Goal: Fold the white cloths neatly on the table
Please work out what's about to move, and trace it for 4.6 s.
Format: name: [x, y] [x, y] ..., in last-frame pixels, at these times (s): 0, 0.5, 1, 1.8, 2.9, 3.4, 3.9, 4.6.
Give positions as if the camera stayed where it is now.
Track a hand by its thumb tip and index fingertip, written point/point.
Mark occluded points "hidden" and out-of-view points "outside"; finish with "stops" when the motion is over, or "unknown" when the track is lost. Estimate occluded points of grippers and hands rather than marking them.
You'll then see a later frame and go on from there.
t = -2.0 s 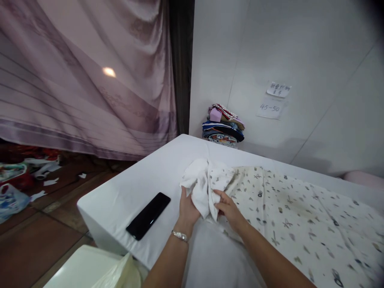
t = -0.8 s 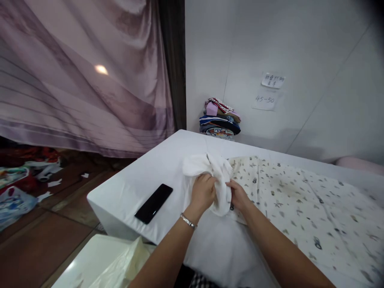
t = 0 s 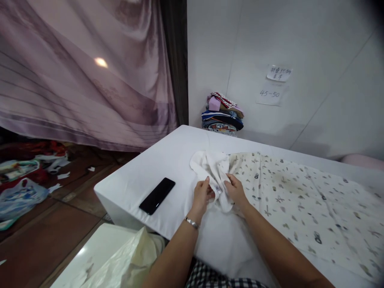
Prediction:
white patterned cloth: [282, 194] [281, 193] [278, 192] [279, 192] [278, 191] [274, 189] [265, 189] [271, 198]
left hand: [210, 177]/[211, 185] [215, 188]/[212, 193] [205, 181]/[204, 187] [204, 186]/[206, 196] [207, 191]/[209, 191] [225, 244]/[231, 240] [220, 241]/[229, 238] [203, 245]/[210, 239]
right hand: [225, 181]/[221, 176] [216, 183]/[211, 181] [213, 187]/[208, 180] [209, 191]/[205, 179] [219, 183]/[215, 174] unknown

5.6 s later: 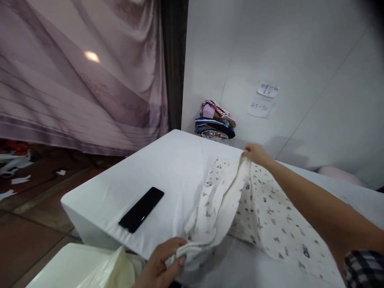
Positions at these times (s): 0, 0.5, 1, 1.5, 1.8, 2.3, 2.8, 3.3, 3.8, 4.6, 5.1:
white patterned cloth: [267, 210] [243, 198] [214, 173] [207, 170] [212, 166] [211, 166] [209, 167] [210, 165] [209, 163] [209, 161] [217, 175]
left hand: [185, 255]/[189, 251] [129, 194]/[130, 192] [125, 166]/[126, 170] [131, 176]/[131, 179] [129, 177]/[130, 177] [129, 179]/[130, 179] stops
right hand: [244, 154]/[244, 152] [236, 110]/[233, 109] [198, 111]/[195, 107] [171, 152]/[172, 146] [171, 160]/[169, 157] [166, 156]/[164, 157] [163, 155]/[161, 155] [163, 159]/[164, 155] [175, 148]/[173, 146] [168, 153]/[168, 148] [191, 209]/[185, 197]

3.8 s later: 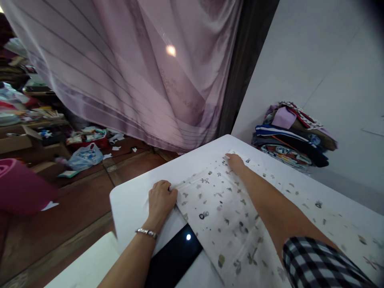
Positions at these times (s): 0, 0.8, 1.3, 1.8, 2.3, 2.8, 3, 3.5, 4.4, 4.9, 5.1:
white patterned cloth: [291, 210] [293, 207] [332, 266] outside outside outside outside outside outside outside outside
right hand: [229, 159]/[226, 155] [220, 163]/[220, 156] outside/[243, 266] outside unknown

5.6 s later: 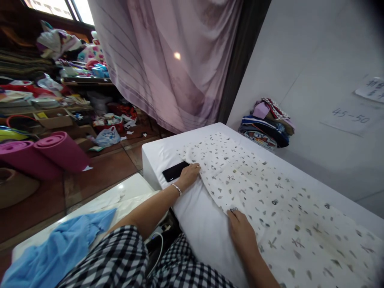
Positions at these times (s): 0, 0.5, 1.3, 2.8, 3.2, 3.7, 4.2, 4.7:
left hand: [197, 171]/[201, 170] [195, 167]/[199, 166] [190, 165]/[194, 166] [185, 163]/[185, 166] [183, 163]/[185, 165] [186, 165]/[188, 167] [195, 174]/[194, 177] [192, 175]/[192, 176]
right hand: [235, 221]/[227, 212] [235, 222]/[227, 212] [234, 224]/[225, 214] [231, 223]/[226, 214] [234, 224]/[227, 214] [232, 222]/[226, 213] [234, 219]/[229, 211] [228, 213]/[222, 204]

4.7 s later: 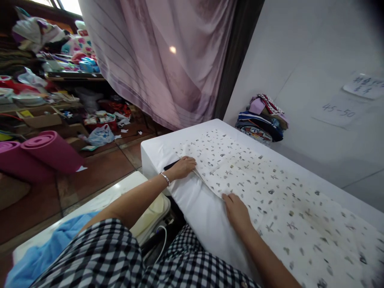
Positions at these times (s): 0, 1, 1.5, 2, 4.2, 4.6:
white patterned cloth: [274, 194] [273, 193] [284, 194] [283, 192] [266, 199] [268, 186]
right hand: [230, 203]/[223, 196] [226, 201]/[220, 201] [229, 207]/[220, 199] [230, 199]/[223, 194] [274, 170]/[278, 167] [238, 161]/[238, 155]

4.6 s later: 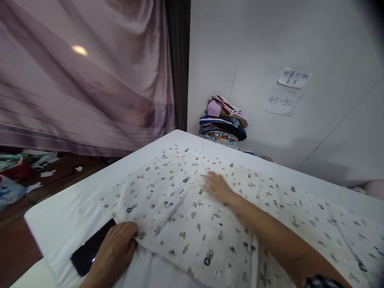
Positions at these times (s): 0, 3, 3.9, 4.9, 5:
white patterned cloth: [249, 214] [277, 245] [260, 235] [344, 286] outside
left hand: [131, 239]/[137, 237] [134, 241]/[141, 237] [135, 216]/[135, 205] outside outside
right hand: [206, 188]/[206, 176] outside [170, 243]/[161, 233] outside/[337, 285] outside

